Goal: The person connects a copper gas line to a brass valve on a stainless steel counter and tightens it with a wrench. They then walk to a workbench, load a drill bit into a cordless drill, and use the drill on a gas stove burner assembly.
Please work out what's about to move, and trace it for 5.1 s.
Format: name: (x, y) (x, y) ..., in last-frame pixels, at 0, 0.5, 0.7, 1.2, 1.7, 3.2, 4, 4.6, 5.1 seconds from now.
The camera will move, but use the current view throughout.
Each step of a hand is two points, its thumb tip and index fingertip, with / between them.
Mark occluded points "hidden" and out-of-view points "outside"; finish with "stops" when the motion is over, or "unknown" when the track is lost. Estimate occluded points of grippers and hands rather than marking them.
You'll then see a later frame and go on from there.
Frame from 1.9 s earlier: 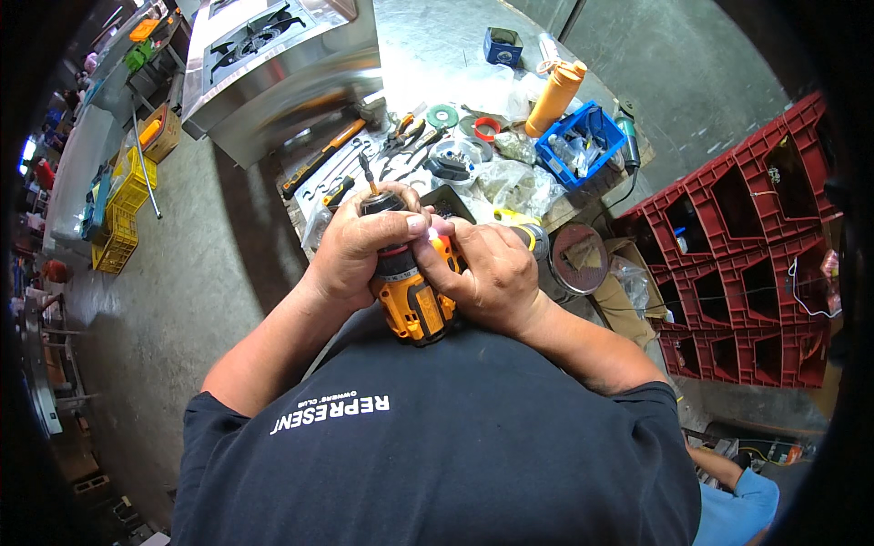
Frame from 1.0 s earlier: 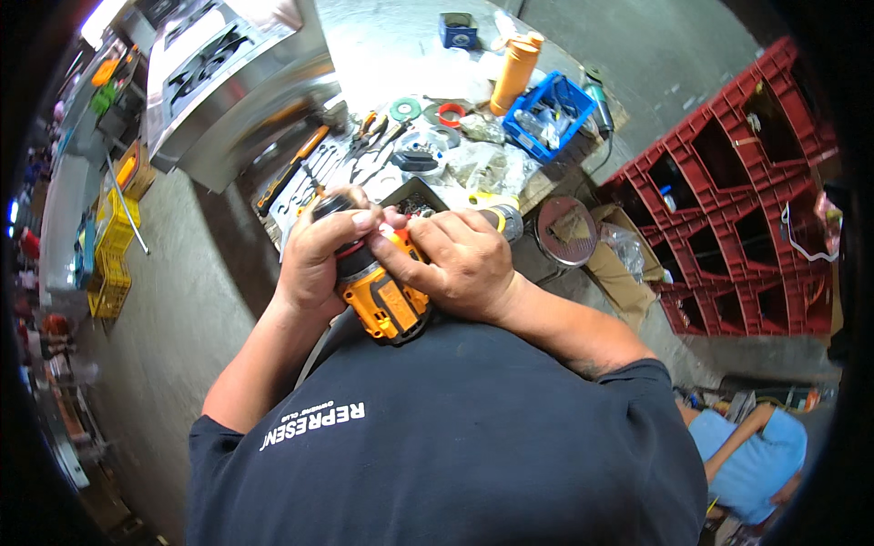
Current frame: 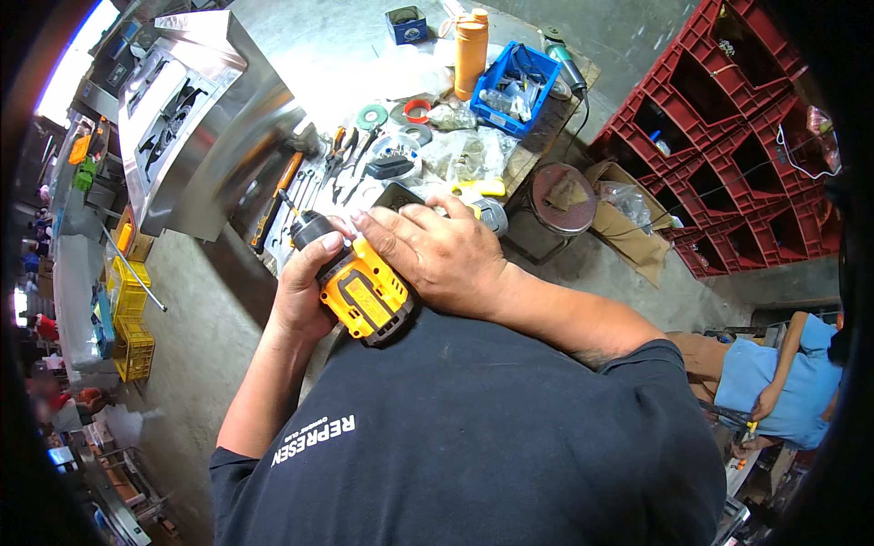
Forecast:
yellow and black cordless drill: (362, 284) (368, 293) (371, 297) (430, 295) (489, 339) (561, 292) (504, 246) (433, 218) (435, 203)
dark screwdriver bit with yellow band: (285, 201) (291, 202) (291, 206) hidden hidden (385, 305) (363, 302) (371, 293) (381, 282)
left hand: (334, 237)/(346, 229) (336, 238)/(353, 232) (335, 249)/(357, 236) (418, 219)/(439, 210) (522, 271)/(528, 250) (384, 310)/(379, 313) (389, 321)/(377, 308) (386, 317)/(376, 313) (370, 299)/(367, 288)
right hand: (399, 258)/(364, 215) (394, 262)/(352, 221) (394, 261)/(358, 224) (458, 267)/(455, 220) (528, 315)/(537, 282) (551, 332)/(541, 303) (517, 253)/(496, 222) (471, 214)/(440, 189) (391, 285)/(381, 265)

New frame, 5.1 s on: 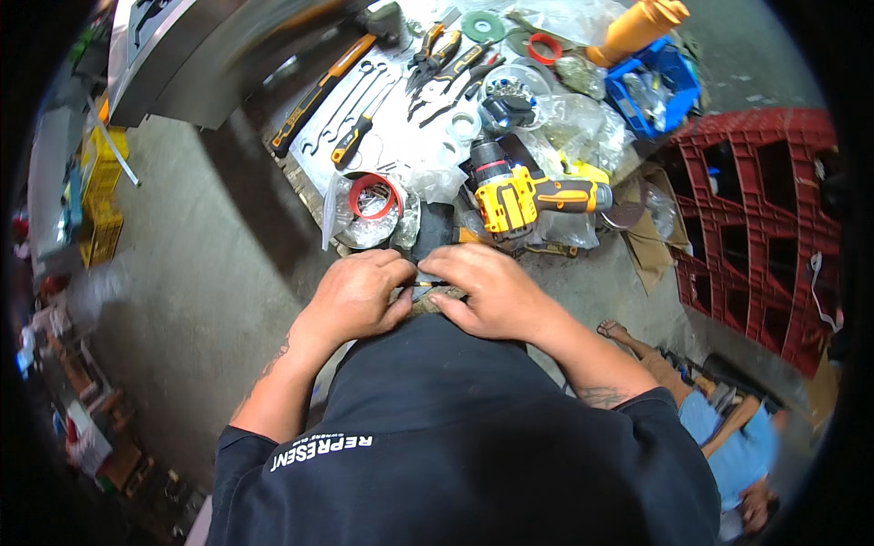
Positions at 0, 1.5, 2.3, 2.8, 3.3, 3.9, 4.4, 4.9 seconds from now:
dark screwdriver bit with yellow band: (426, 284) hidden (393, 284) (385, 269) hidden hidden (386, 284) hidden
red tape roll with clear bag of small parts: (367, 202) hidden (298, 154) (269, 157) (251, 179) (258, 177) (254, 183) (256, 174)
round metal tin of rivets: (369, 218) (369, 218) (369, 218) (367, 215) (374, 219) (369, 222) (364, 236) (367, 239)
left hand: (406, 297)/(404, 282) (373, 202)/(381, 193) (266, 158)/(287, 153) (246, 164)/(263, 151) (230, 193)/(244, 183) (237, 189)/(252, 179) (234, 195)/(248, 185) (236, 189)/(249, 178)
right hand: (440, 295)/(432, 266) (423, 341)/(432, 331) (392, 299)/(395, 282) (374, 260)/(377, 254) (367, 242)/(372, 238) (363, 262)/(379, 254) (376, 281)/(381, 267) (370, 241)/(373, 242)

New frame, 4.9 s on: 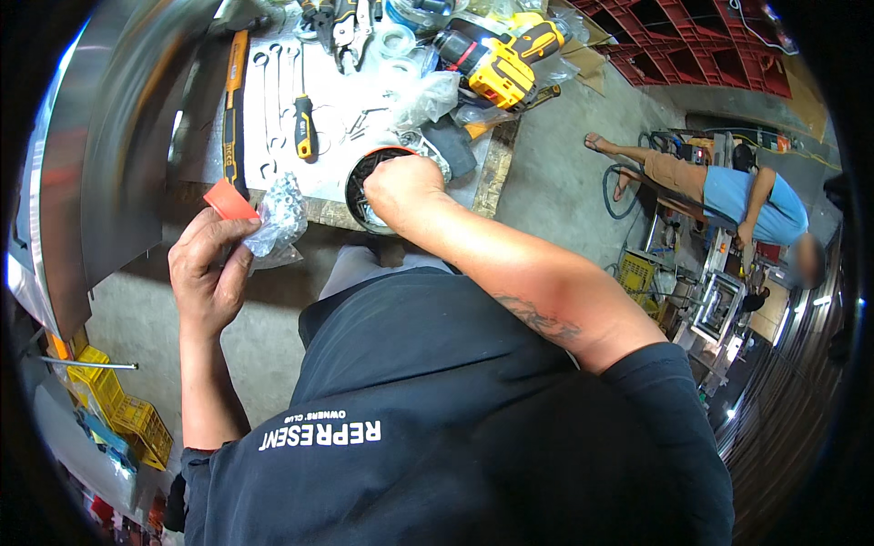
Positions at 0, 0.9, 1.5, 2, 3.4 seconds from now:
red tape roll with clear bag of small parts: (257, 212) (359, 188) (397, 180) (386, 205) (386, 205)
thin metal twist drill bit: hidden (431, 148) hidden hidden (353, 319)
left hand: (242, 249)/(251, 224) (356, 222)/(365, 202) (406, 207)/(403, 191) (412, 292)/(397, 279) (355, 375)/(347, 365)
right hand: (387, 197)/(387, 196) (447, 151)/(436, 157) (424, 147)/(423, 147) (434, 154)/(431, 157) (353, 327)/(350, 316)

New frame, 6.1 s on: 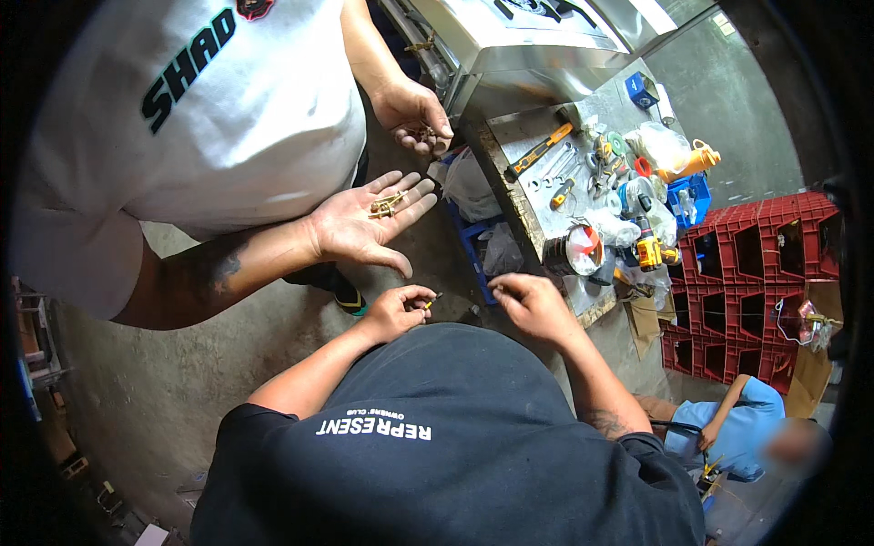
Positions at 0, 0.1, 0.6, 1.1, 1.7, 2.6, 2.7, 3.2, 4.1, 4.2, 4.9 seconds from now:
left hand: (426, 314)/(433, 300) (427, 313)/(434, 303) (432, 308)/(436, 302) (425, 311)/(428, 304) (416, 317)/(418, 311) (427, 315)/(430, 307) (430, 314)/(433, 305) (444, 311)/(445, 303) (423, 300)/(425, 290) (423, 301)/(425, 290) (432, 298)/(431, 290)
right hand: (495, 287)/(491, 278) (493, 302)/(488, 295) (496, 301)/(489, 292) (491, 303)/(484, 293) (487, 309)/(481, 299) (502, 313)/(495, 307) (506, 312)/(499, 306) (531, 254)/(527, 247) (464, 171)/(451, 164) (469, 173)/(457, 165) (504, 282)/(495, 273)

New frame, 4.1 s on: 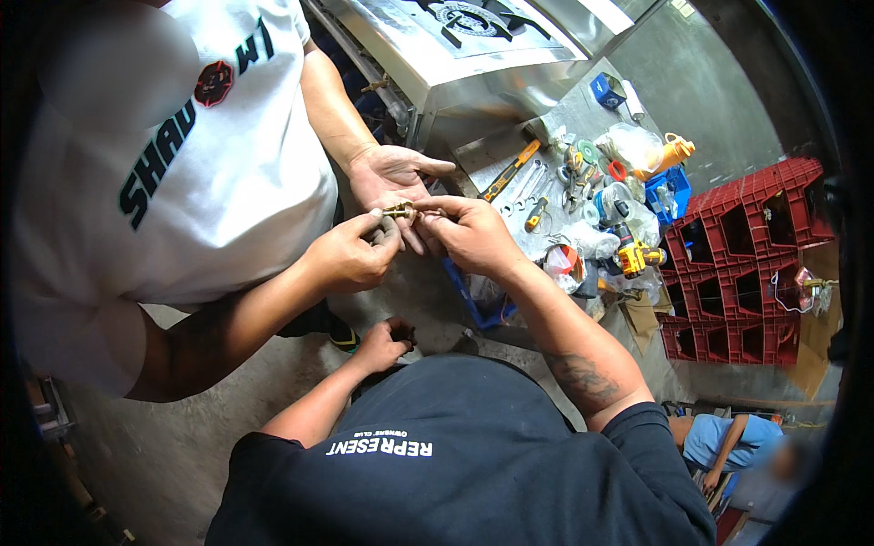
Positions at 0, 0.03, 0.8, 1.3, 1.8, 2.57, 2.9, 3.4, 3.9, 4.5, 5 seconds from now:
yellow and black cordless drill: (631, 257) (631, 257) (631, 257) (631, 257) (631, 257) (631, 257) (631, 257) (631, 257) (631, 257) (631, 257) (609, 245)
dark screwdriver bit with yellow band: hidden hidden (415, 332) (411, 337) (420, 336) (520, 313) (584, 328) (606, 310) (548, 244) hidden hidden
thin metal twist drill bit: hidden hidden hidden hidden hidden (545, 328) (602, 322) (617, 333) (600, 333) (557, 338) (514, 341)
left hand: (408, 343)/(410, 332) (409, 343)/(410, 332) (417, 340)/(415, 333) (413, 348)/(412, 341) (420, 347)/(422, 333) (521, 321)/(524, 315) (583, 332)/(585, 322) (606, 312)/(604, 305) (551, 253)/(547, 247) (604, 330)/(606, 315) (512, 352)/(516, 332)
right hand: (426, 219)/(414, 212) (432, 220)/(420, 212) (482, 321)/(474, 312) (476, 328)/(468, 319) (448, 306)/(429, 280) (558, 327)/(551, 320) (625, 321)/(610, 317) (627, 323)/(615, 327) (606, 326)/(594, 328) (601, 320)/(599, 316) (626, 255)/(623, 235)

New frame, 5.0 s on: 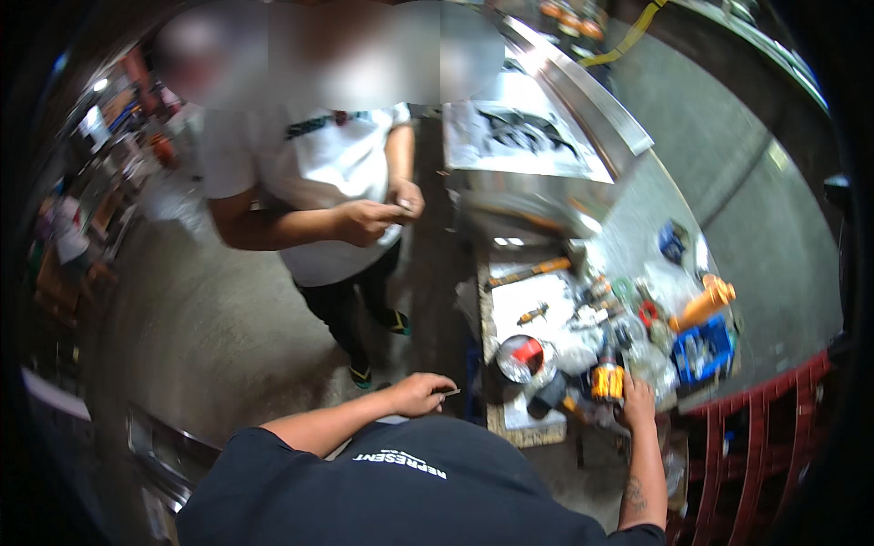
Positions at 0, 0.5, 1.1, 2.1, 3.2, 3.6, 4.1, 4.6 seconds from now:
yellow and black cordless drill: (608, 379) (652, 372) (301, 419) (198, 408) (219, 422) (187, 480) (180, 482) (201, 477)
thin metal twist drill bit: (449, 393) (399, 377) hidden (104, 391) (125, 404) (129, 406) (133, 408) (141, 418)
left hand: (441, 398)/(457, 389) (390, 385)/(399, 377) (229, 411)/(229, 403) (108, 396)/(105, 389) (132, 418)/(136, 413) (122, 403)/(140, 413) (137, 418)/(152, 431) (144, 426)/(163, 430)
right hand: (624, 397)/(626, 373) (647, 391)/(628, 378) (280, 451)/(280, 412) (195, 447)/(195, 410) (214, 464)/(216, 422) (208, 455)/(185, 441) (200, 463)/(174, 449) (215, 456)/(184, 444)

